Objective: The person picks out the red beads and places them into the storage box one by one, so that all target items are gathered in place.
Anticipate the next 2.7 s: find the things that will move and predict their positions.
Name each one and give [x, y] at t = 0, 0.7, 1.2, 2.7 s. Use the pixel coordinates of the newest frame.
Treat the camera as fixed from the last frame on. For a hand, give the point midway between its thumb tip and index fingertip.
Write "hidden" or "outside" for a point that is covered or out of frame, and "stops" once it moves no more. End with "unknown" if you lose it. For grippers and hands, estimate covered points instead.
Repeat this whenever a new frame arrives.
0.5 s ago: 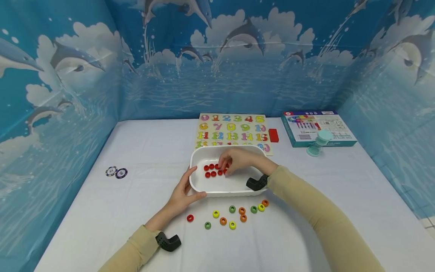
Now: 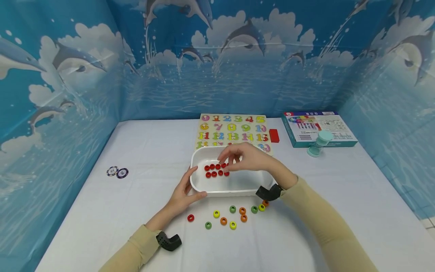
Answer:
red bead: [191, 218] [191, 218] [191, 219] [233, 170]
right hand: [228, 166] [203, 222] [195, 221] [238, 171]

